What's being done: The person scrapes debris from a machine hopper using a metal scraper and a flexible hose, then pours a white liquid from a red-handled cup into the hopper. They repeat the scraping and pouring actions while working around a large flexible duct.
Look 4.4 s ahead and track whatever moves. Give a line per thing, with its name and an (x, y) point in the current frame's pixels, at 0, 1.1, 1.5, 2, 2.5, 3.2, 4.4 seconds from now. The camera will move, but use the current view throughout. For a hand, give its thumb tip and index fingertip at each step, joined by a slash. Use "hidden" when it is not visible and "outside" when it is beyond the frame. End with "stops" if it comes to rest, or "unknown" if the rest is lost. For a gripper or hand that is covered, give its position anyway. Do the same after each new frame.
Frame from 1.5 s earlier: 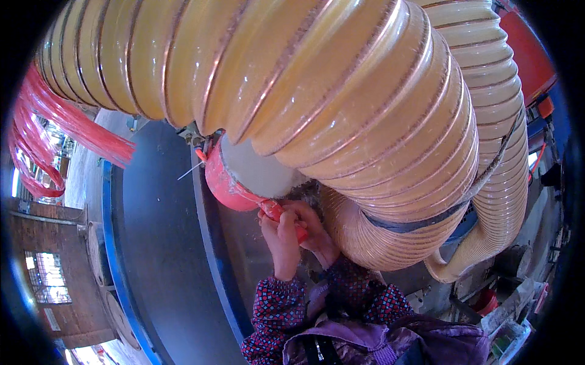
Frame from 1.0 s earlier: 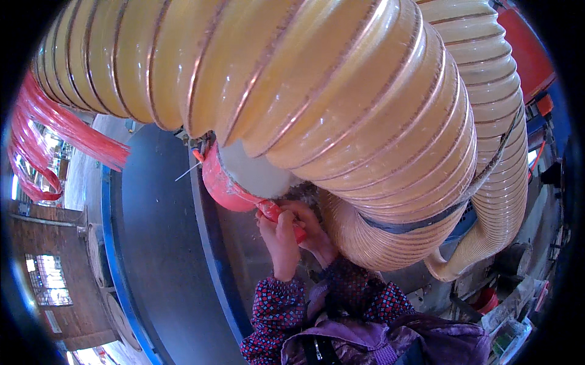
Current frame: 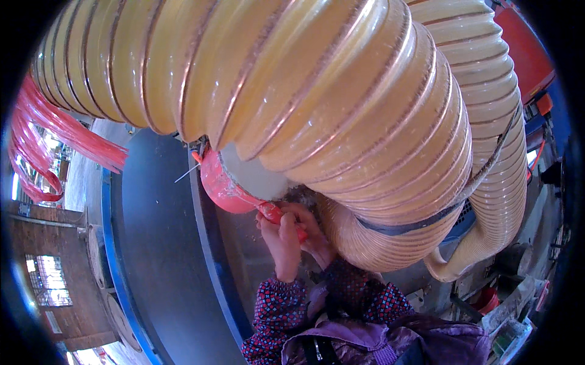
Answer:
left hand: (288, 216)/(290, 210) (288, 213)/(290, 208) (288, 216)/(289, 210) (291, 214)/(288, 207) (291, 212)/(278, 204) (290, 216)/(272, 203) (286, 222)/(267, 206)
right hand: (299, 229)/(281, 209) (295, 223)/(283, 211) (298, 233)/(279, 209) (297, 223)/(282, 211) (292, 215)/(280, 211) (288, 209)/(272, 207) (281, 211)/(258, 214)

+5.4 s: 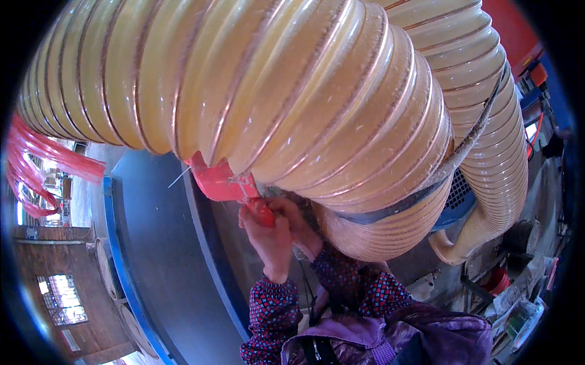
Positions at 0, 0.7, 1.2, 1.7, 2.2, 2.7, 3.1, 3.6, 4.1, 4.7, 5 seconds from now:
left hand: (275, 218)/(252, 202) (274, 215)/(250, 203) (276, 216)/(249, 202) (276, 218)/(253, 205) (275, 218)/(255, 206) (276, 216)/(259, 202) (273, 215)/(254, 203) (274, 218)/(261, 207) (275, 222)/(269, 216) (277, 219)/(268, 212) (276, 222)/(277, 218)
right hand: (269, 209)/(248, 212) (267, 208)/(246, 209) (270, 208)/(252, 206) (270, 210)/(252, 210) (269, 210)/(251, 212) (267, 207)/(250, 210) (266, 207)/(251, 212) (265, 210)/(250, 217) (280, 232)/(271, 218) (278, 226)/(267, 214) (281, 205)/(267, 204)

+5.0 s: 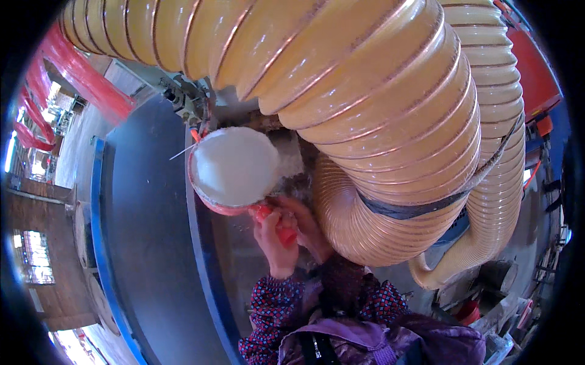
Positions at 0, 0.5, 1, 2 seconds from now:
red plastic ladle: (235, 172) (239, 189) (202, 224) (514, 308)
left hand: (279, 217)/(279, 213) (264, 233)/(267, 224) (226, 303)/(232, 291) (483, 330)/(484, 326)
right hand: (283, 201)/(267, 197) (297, 252)/(286, 245) (354, 301)/(342, 285) (477, 295)/(477, 289)

